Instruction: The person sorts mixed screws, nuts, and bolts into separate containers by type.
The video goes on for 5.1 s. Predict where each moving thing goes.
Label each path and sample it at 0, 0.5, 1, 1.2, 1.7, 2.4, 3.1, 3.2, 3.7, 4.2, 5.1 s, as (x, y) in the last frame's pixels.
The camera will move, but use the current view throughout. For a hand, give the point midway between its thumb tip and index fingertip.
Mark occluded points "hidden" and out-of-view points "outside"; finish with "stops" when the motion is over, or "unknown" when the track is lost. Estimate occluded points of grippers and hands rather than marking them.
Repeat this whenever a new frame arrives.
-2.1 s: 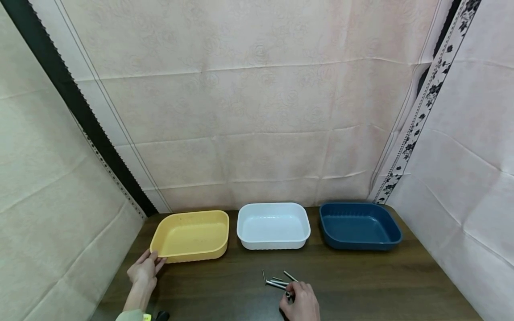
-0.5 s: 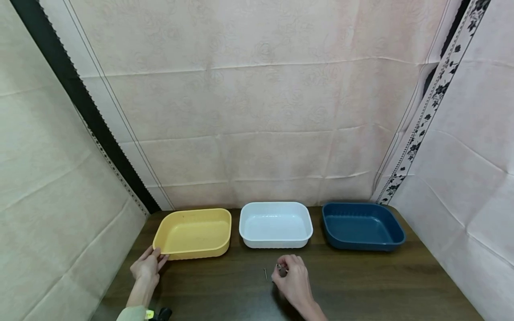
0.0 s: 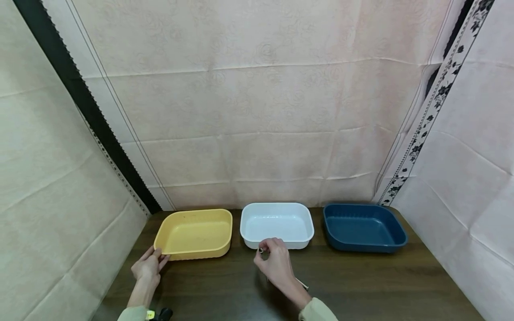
small metal nut: (261, 251) (238, 238) (222, 233) (218, 233) (214, 231) (219, 237) (224, 243) stops
left hand: (155, 248) (155, 247) (154, 248) (154, 248) (154, 248) (155, 248) (152, 257) (157, 258) (208, 249) (231, 241) (241, 235)
right hand: (258, 251) (233, 240) (219, 234) (215, 234) (212, 232) (218, 229) (256, 230) (265, 230) (302, 245) (313, 263) (306, 278)

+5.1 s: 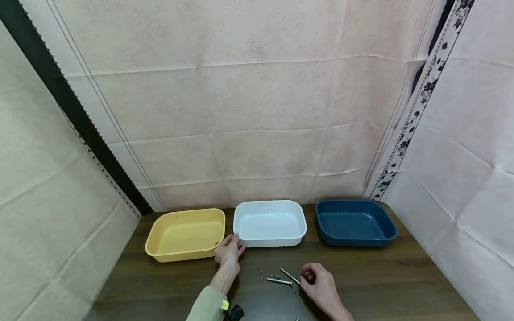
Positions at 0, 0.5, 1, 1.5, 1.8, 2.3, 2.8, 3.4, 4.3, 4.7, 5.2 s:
long silver bolt: (290, 276) (290, 276) (290, 275) (291, 276) (293, 274) (293, 269) (290, 252) (279, 233) (275, 226) stops
right hand: (300, 275) (296, 278) (294, 280) (295, 282) (297, 281) (298, 274) (295, 256) (284, 238) (278, 229) stops

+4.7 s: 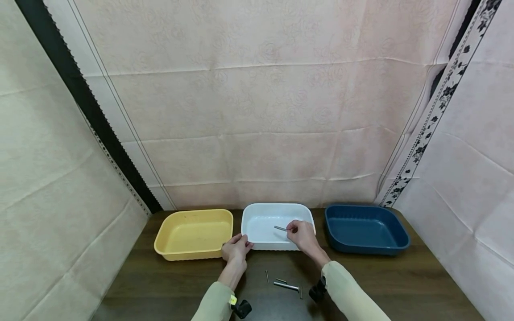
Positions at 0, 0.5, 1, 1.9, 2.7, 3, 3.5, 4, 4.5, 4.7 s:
long silver bolt: (283, 229) (282, 230) (276, 240) stops
right hand: (285, 231) (284, 232) (288, 225) (289, 278) (287, 286) (287, 287) (287, 288) (287, 288) (287, 285) (288, 283)

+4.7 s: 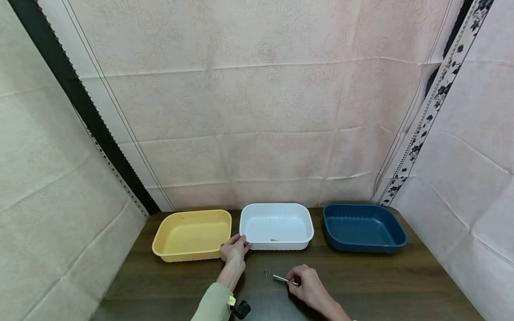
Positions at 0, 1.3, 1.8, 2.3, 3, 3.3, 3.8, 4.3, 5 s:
long silver bolt: (285, 280) (285, 253) (284, 239) (283, 231) (282, 231) (282, 231) (279, 238) stops
right hand: (286, 282) (287, 256) (284, 243) (283, 234) (282, 232) (281, 232) (284, 227) (298, 255) (312, 296)

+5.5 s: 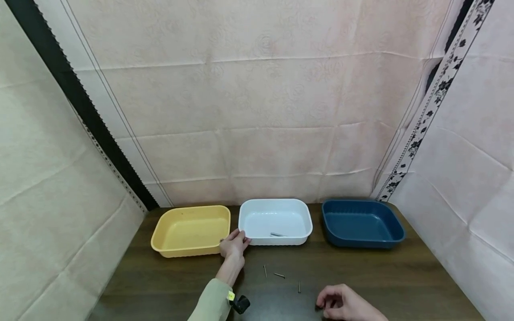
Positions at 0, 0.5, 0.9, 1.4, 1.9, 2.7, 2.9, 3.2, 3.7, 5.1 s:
long silver bolt: hidden hidden hidden hidden (319, 316) (308, 253) (306, 244) (299, 231) (290, 220) (281, 226)
right hand: (319, 308) (320, 318) outside outside (320, 312) (316, 257) (314, 248) (307, 235) (297, 224) (337, 216)

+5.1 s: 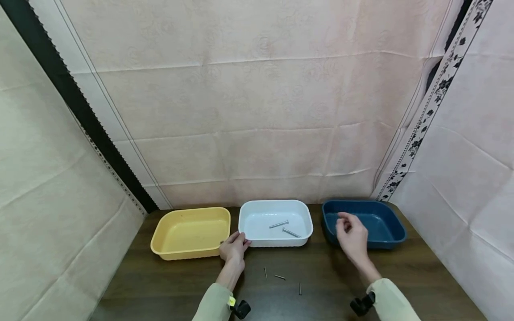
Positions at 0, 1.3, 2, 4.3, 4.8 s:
small thin screw: (266, 272) hidden (265, 274) (332, 228) (335, 227)
left hand: (241, 233) (263, 269) (266, 270) (331, 227) (335, 228)
right hand: (338, 217) (407, 235) (404, 235) unknown

